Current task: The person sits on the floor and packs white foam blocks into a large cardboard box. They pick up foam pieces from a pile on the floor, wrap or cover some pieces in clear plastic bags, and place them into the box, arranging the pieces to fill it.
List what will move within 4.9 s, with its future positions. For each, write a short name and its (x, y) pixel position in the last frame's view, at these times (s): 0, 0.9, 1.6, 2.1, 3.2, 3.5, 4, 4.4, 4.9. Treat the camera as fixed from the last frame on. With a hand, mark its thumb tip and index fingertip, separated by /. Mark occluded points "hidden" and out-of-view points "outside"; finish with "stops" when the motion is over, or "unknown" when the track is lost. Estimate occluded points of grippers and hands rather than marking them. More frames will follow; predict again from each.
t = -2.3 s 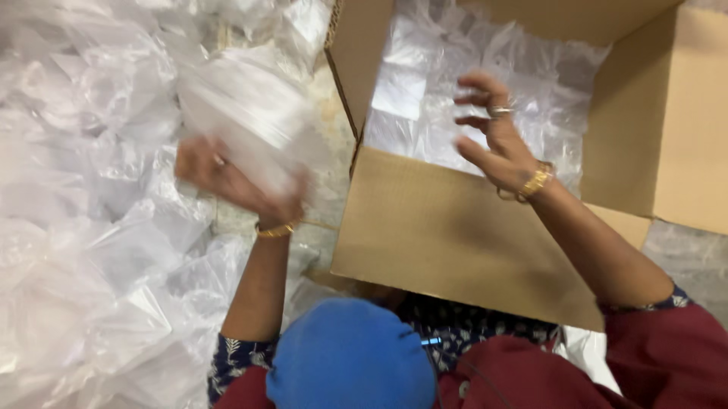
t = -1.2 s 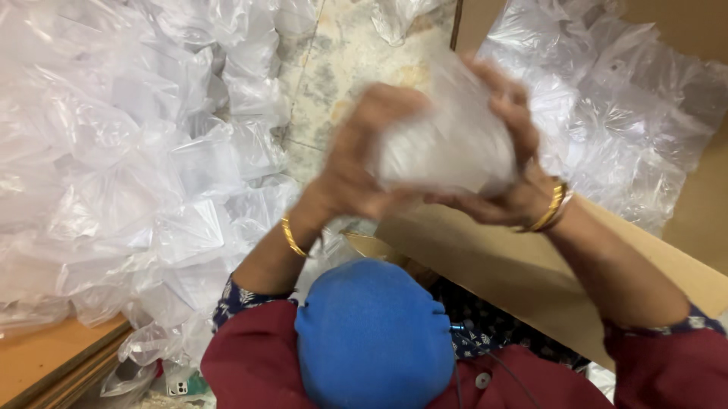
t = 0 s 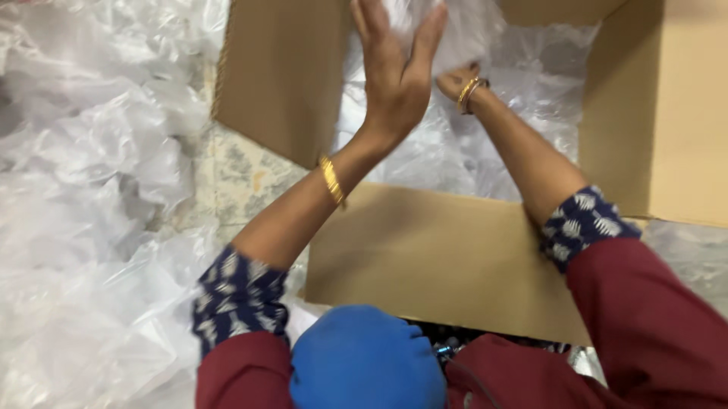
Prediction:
foam block in clear bag: (441, 28) (413, 53) hidden hidden hidden hidden hidden hidden hidden
foam block in clear bag: hidden hidden (157, 254) (190, 220) (461, 63) hidden hidden hidden hidden
clear plastic bag: hidden hidden (278, 329) (281, 297) (505, 136) (562, 127) (555, 123) (548, 119) (538, 113)
white foam block: hidden hidden hidden hidden hidden hidden (317, 320) (317, 320) (420, 106)
left hand: (437, 29)/outside (427, 80)/(436, 36) (242, 275)/(203, 248) (244, 231)/(202, 195) (471, 79)/(487, 48) (467, 150)/(492, 110) (285, 231)/(271, 208) (288, 325)/(280, 305) (404, 146)/(380, 101)
right hand: (427, 25)/(434, 16) (400, 63)/(419, 9) (298, 306)/(260, 277) (291, 310)/(264, 265) (487, 172)/(491, 140) (549, 125)/(600, 59) (568, 144)/(558, 126) unknown

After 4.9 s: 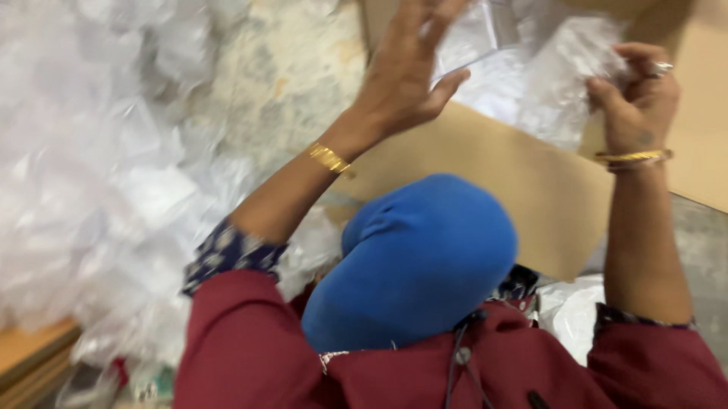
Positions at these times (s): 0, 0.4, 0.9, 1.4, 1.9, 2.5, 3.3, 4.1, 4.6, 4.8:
clear plastic bag: (574, 74) (567, 69) (533, 72) (526, 81) (523, 94) (492, 90) (497, 81) (458, 68) (478, 56) (462, 64)
white foam block: (480, 32) hidden hidden hidden hidden hidden hidden hidden outside hidden
left hand: (450, 73)/(450, 10) (527, 70)/(539, 13) (529, 8)/(504, 34) (515, 21)/(504, 36) (487, 37)/(481, 52) (464, 11)/(462, 34) (465, 31)/(466, 47) (427, 48)/(420, 21) (460, 25)/(455, 24) (447, 21)/(446, 17)
right hand: (594, 78)/(615, 52) (606, 58)/(596, 69) (582, 64)/(571, 54) (570, 62)/(548, 55) (601, 29)/(569, 52) (528, 78)/(532, 58) (559, 43)/(550, 51) (485, 49)/(500, 36) (515, 42)/(519, 39) (491, 45)/(496, 39)

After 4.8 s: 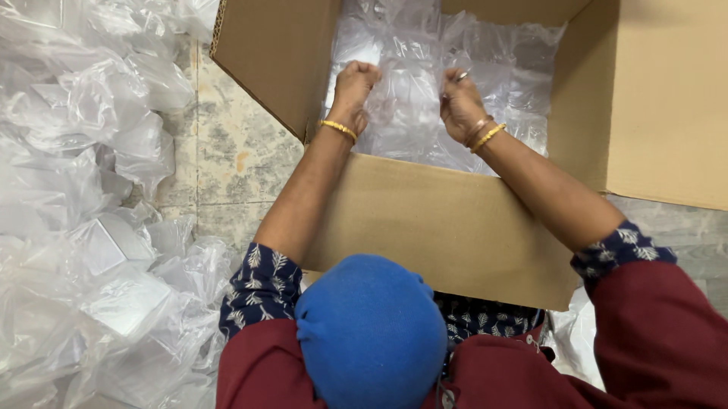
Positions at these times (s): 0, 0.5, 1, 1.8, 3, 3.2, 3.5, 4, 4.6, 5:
clear plastic bag: (409, 100) (446, 133) (496, 27) hidden hidden hidden hidden hidden hidden hidden
foam block in clear bag: hidden hidden hidden (272, 305) (468, 39) (468, 43) hidden hidden hidden hidden
foam block in clear bag: hidden hidden hidden hidden hidden hidden hidden hidden (249, 240) (479, 131)
foam block in clear bag: hidden hidden hidden hidden hidden (289, 300) (298, 292) (245, 214) (133, 244) (356, 197)
left hand: (385, 64)/(383, 60) (419, 103)/(420, 107) (339, 88)/(328, 66) (327, 318)/(309, 273) (304, 323)/(290, 281) (302, 320)/(289, 285) (307, 310)/(291, 265) (282, 222)/(230, 191) (195, 261)/(108, 224) (377, 223)/(352, 172)
right hand: (436, 74)/(440, 67) (436, 61)/(435, 58) outside (409, 119)/(408, 84) (453, 33)/(468, 5) (439, 57)/(456, 16) (415, 88)/(419, 49) (333, 192)/(305, 148) (299, 231)/(251, 158) (492, 177)/(494, 131)

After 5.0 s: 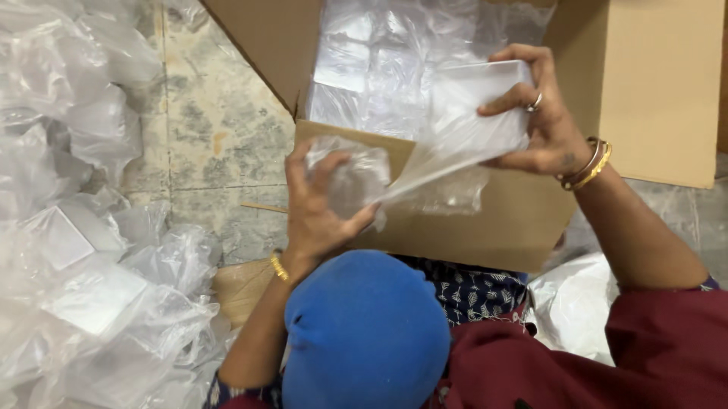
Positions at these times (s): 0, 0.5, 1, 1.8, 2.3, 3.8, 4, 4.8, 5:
foam block in clear bag: (478, 111) (486, 142) (507, 145) (507, 145) (507, 145) hidden hidden hidden hidden
foam block in clear bag: (350, 180) (352, 140) (451, 91) (486, 96) (495, 98) (495, 98) (495, 98) hidden hidden
foam block in clear bag: (77, 233) (77, 233) (77, 233) (102, 234) (350, 130) hidden (495, 52) hidden hidden
foam block in clear bag: hidden hidden hidden hidden hidden outside (527, 8) hidden hidden
left hand: (370, 207)/(346, 154) (366, 173)/(349, 106) (460, 128)/(463, 44) (172, 255)/(87, 226) (363, 181)/(296, 163) (382, 153)/(366, 115) (393, 156)/(380, 128) (263, 168)/(233, 154) (217, 222)/(161, 207)
right hand: (485, 159)/(490, 112) (492, 145)/(487, 122) (459, 122)/(478, 51) (460, 96)/(470, 64) (378, 177)/(410, 94) (472, 45)/outside outside (413, 139)/(391, 114) (416, 141)/(389, 114)

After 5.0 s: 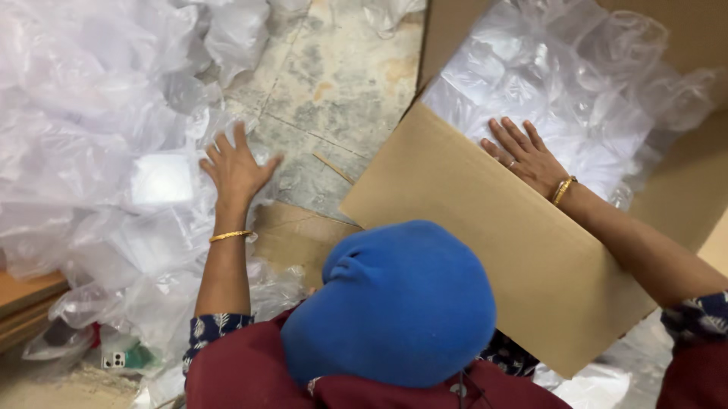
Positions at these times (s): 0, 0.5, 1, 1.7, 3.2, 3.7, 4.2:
foam block in clear bag: hidden (260, 168) (262, 168) (321, 89) (630, 219) (632, 232) hidden
foam block in clear bag: hidden hidden hidden hidden hidden (318, 195) (292, 138)
left hand: (282, 161)/(245, 124) (259, 165)/(265, 139) (321, 175)/(333, 152) (354, 125)/(277, 58) (397, 203)/(401, 175) (400, 211)/(401, 177) (294, 138)/(267, 100)
right hand: (496, 176)/(482, 140) (509, 169)/(493, 134) (530, 151)/(529, 127) (374, 187)/(399, 74) (604, 225)/(651, 193) (621, 201)/(636, 212) (601, 187)/(634, 171)

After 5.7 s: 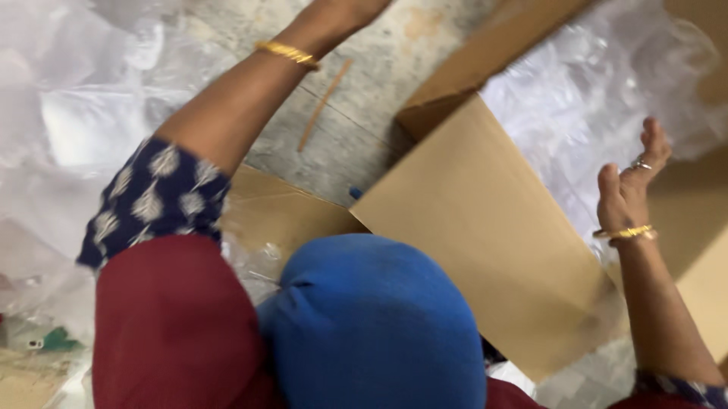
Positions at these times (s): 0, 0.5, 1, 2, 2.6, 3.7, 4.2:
foam block in clear bag: hidden hidden outside (638, 181) (658, 117) hidden hidden
right hand: (599, 163)/(653, 120) (437, 203)/(450, 134) (434, 202)/(443, 139) (594, 197)/(652, 144) (639, 97)/(680, 107) (583, 137)/(628, 112) (584, 132)/(625, 109)

